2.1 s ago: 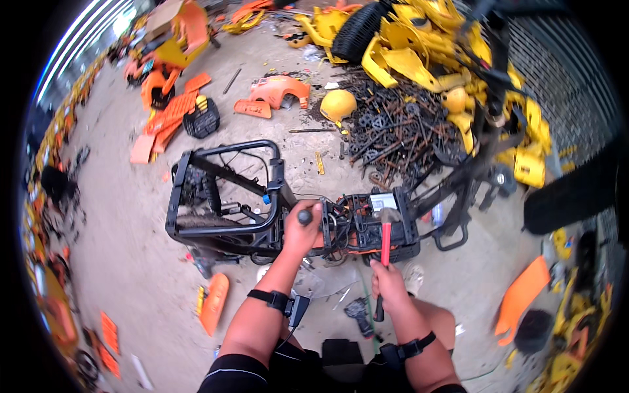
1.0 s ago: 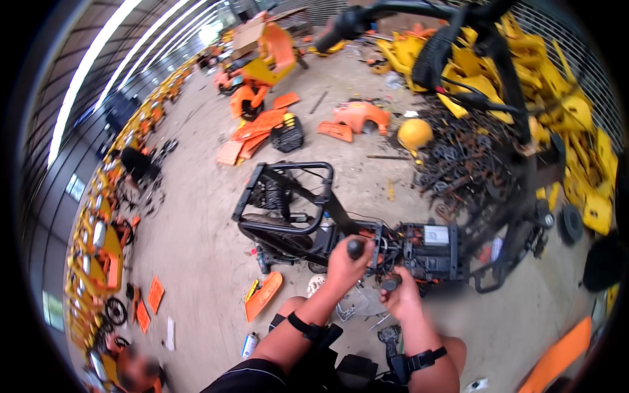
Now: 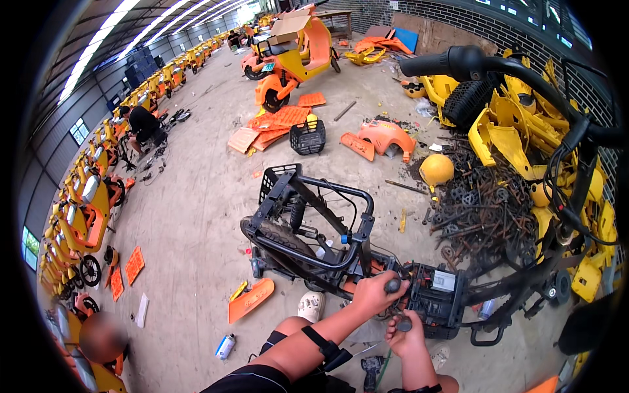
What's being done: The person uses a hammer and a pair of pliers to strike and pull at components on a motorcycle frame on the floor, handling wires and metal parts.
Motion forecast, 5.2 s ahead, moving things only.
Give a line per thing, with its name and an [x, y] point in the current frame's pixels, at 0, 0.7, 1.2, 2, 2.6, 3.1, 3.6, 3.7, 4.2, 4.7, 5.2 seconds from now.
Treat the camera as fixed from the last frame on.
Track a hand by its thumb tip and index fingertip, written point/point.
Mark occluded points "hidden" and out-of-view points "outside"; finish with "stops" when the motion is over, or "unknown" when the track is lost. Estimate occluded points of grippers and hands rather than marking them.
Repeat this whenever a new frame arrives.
red-handled claw hammer: [404, 321] [401, 327] [403, 324] [404, 324] [403, 324] [404, 322] [403, 322] [403, 322] [402, 323] [408, 315] [410, 269]
black-handled screwdriver: [392, 286] [377, 274] [370, 268] [373, 269] [376, 269] [375, 267] [375, 267] [375, 268] [373, 268] [375, 272] [382, 280]
left hand: [406, 286]/[395, 279] [393, 269]/[392, 261] [388, 267]/[386, 259] unknown
right hand: [406, 311]/[398, 319] [407, 313]/[399, 319] [400, 315]/[396, 319] [406, 313]/[399, 319] [402, 314]/[398, 316] [403, 312]/[398, 316] [402, 313]/[398, 316] [402, 313]/[398, 316] [402, 313]/[398, 315] [397, 315]/[395, 316] [383, 292]/[398, 294]

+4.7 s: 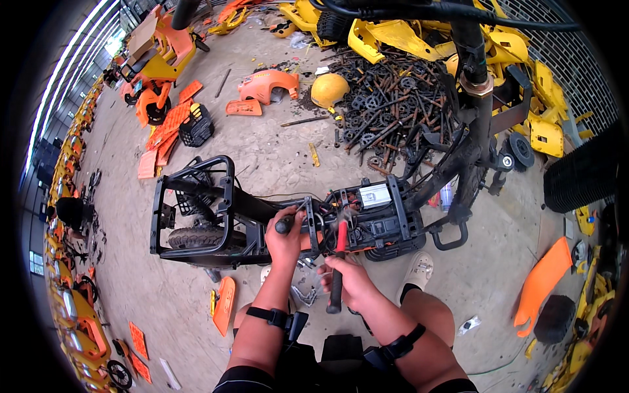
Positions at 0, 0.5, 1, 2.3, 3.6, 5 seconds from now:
red-handled claw hammer: [340, 253] [310, 206] [317, 202] [342, 265] [377, 259] [374, 237]
black-handled screwdriver: [284, 225] [297, 229] [299, 232] [314, 224] [314, 221] [336, 240]
left hand: [301, 214]/[295, 211] [310, 224]/[304, 212] [312, 233]/[305, 214] [321, 229]/[316, 215] [328, 217]/[320, 219] [341, 243]/[340, 227]
right hand: [327, 259]/[328, 261] [292, 245]/[314, 238] [289, 243]/[316, 234] [337, 283]/[343, 281] [365, 278]/[369, 281] [362, 250]/[366, 257]

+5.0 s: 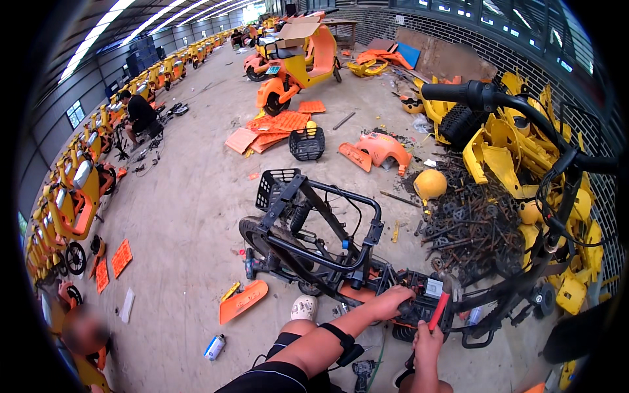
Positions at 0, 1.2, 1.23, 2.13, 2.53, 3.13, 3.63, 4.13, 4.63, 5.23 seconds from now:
red-handled claw hammer: [436, 316] [425, 305] [426, 306] [447, 318] [447, 319] [446, 317] [446, 317] [442, 316] [428, 313] [427, 313]
black-handled screwdriver: [404, 307] [395, 295] [394, 294] [372, 279] [371, 279] [374, 280] [374, 280] [378, 276] [391, 282] [387, 282]
left hand: [406, 311]/[413, 299] [397, 295]/[404, 279] [397, 294]/[403, 277] [386, 277]/[385, 267] [385, 276]/[384, 268] [386, 277]/[386, 269] [385, 277]/[387, 270] [390, 275]/[392, 270] [399, 281]/[400, 278] [397, 280]/[397, 280]
right hand: [423, 321]/[422, 328] [415, 302]/[411, 301] [417, 302]/[413, 301] [437, 315]/[434, 315] [437, 314]/[435, 315] [436, 314]/[434, 315] [435, 314]/[433, 315] [431, 313]/[429, 314] [417, 313]/[416, 314] [415, 312]/[414, 313]

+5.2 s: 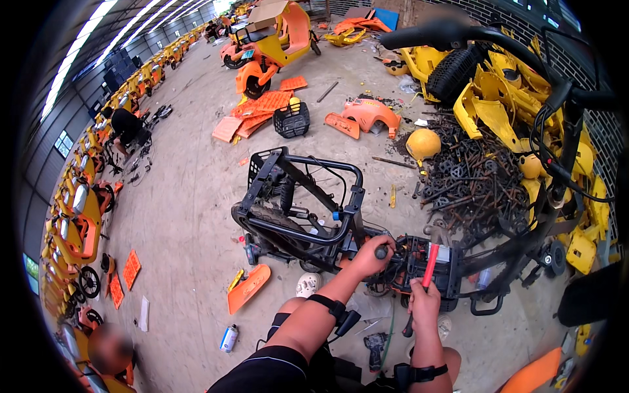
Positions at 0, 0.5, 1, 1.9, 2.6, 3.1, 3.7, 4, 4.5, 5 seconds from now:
red-handled claw hammer: [427, 281] [423, 287] [415, 284] [424, 287] [418, 287] [417, 288] [416, 289] [416, 289] [417, 290] [414, 286]
right hand: [414, 281]/[413, 282] [412, 292]/[413, 296] [405, 293]/[405, 299] [412, 288]/[410, 297] [408, 288]/[405, 296] [406, 290]/[404, 297] stops

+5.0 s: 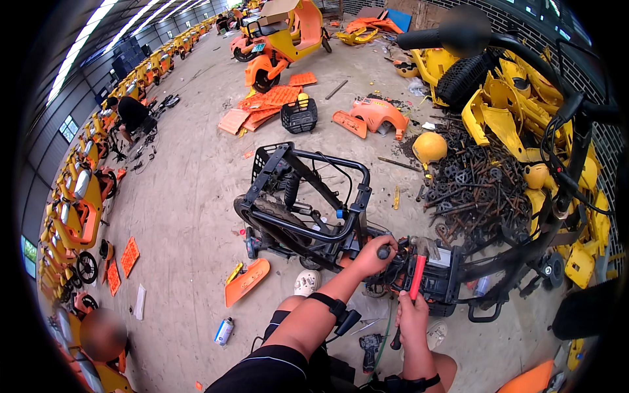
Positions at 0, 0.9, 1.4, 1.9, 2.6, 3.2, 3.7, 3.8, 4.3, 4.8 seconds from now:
red-handled claw hammer: [415, 289] [413, 288] [402, 297] [402, 298] [444, 298] [427, 297] [408, 299] [406, 296] [408, 300] [414, 293]
black-handled screwdriver: [383, 252] [383, 251] [383, 252] [387, 251] [390, 260] [387, 266] [372, 254] [373, 252] [375, 259] [385, 281]
left hand: [393, 249]/[394, 250] [393, 251]/[393, 249] [394, 253]/[393, 250] [396, 253]/[395, 250] [397, 257]/[398, 253] [398, 263]/[397, 257] [387, 257]/[387, 253] [388, 256]/[387, 258] [386, 267]/[376, 268] [389, 293]/[388, 275]
right hand: [403, 292]/[401, 299] [403, 297]/[401, 306] [394, 307]/[398, 313] [392, 307]/[397, 313] [432, 304]/[425, 313] [425, 291]/[420, 301] [404, 296]/[401, 299] [401, 295]/[398, 299] [410, 289]/[402, 298] [415, 288]/[406, 292]

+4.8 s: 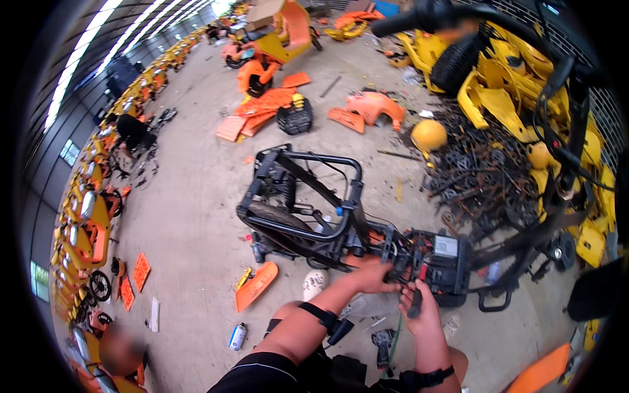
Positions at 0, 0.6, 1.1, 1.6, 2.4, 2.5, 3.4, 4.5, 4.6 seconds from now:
red-handled claw hammer: [420, 286] [425, 283] [426, 284] [429, 289] [433, 293] [434, 292] [421, 291] stops
black-handled screwdriver: [390, 276] [406, 288] [403, 296] [403, 295] [401, 302] [403, 302] [395, 303] stops
left hand: [394, 288]/[393, 270] [401, 299]/[403, 285] [399, 308]/[405, 295] [397, 309]/[402, 296] [389, 308]/[393, 298] [392, 308]/[398, 298] [388, 311]/[395, 299] stops
right hand: [420, 281]/[411, 286] [429, 280]/[416, 276] [429, 282]/[420, 283] [434, 291]/[424, 286] [439, 288]/[430, 294] [441, 288]/[432, 294] [427, 287]/[418, 294] stops

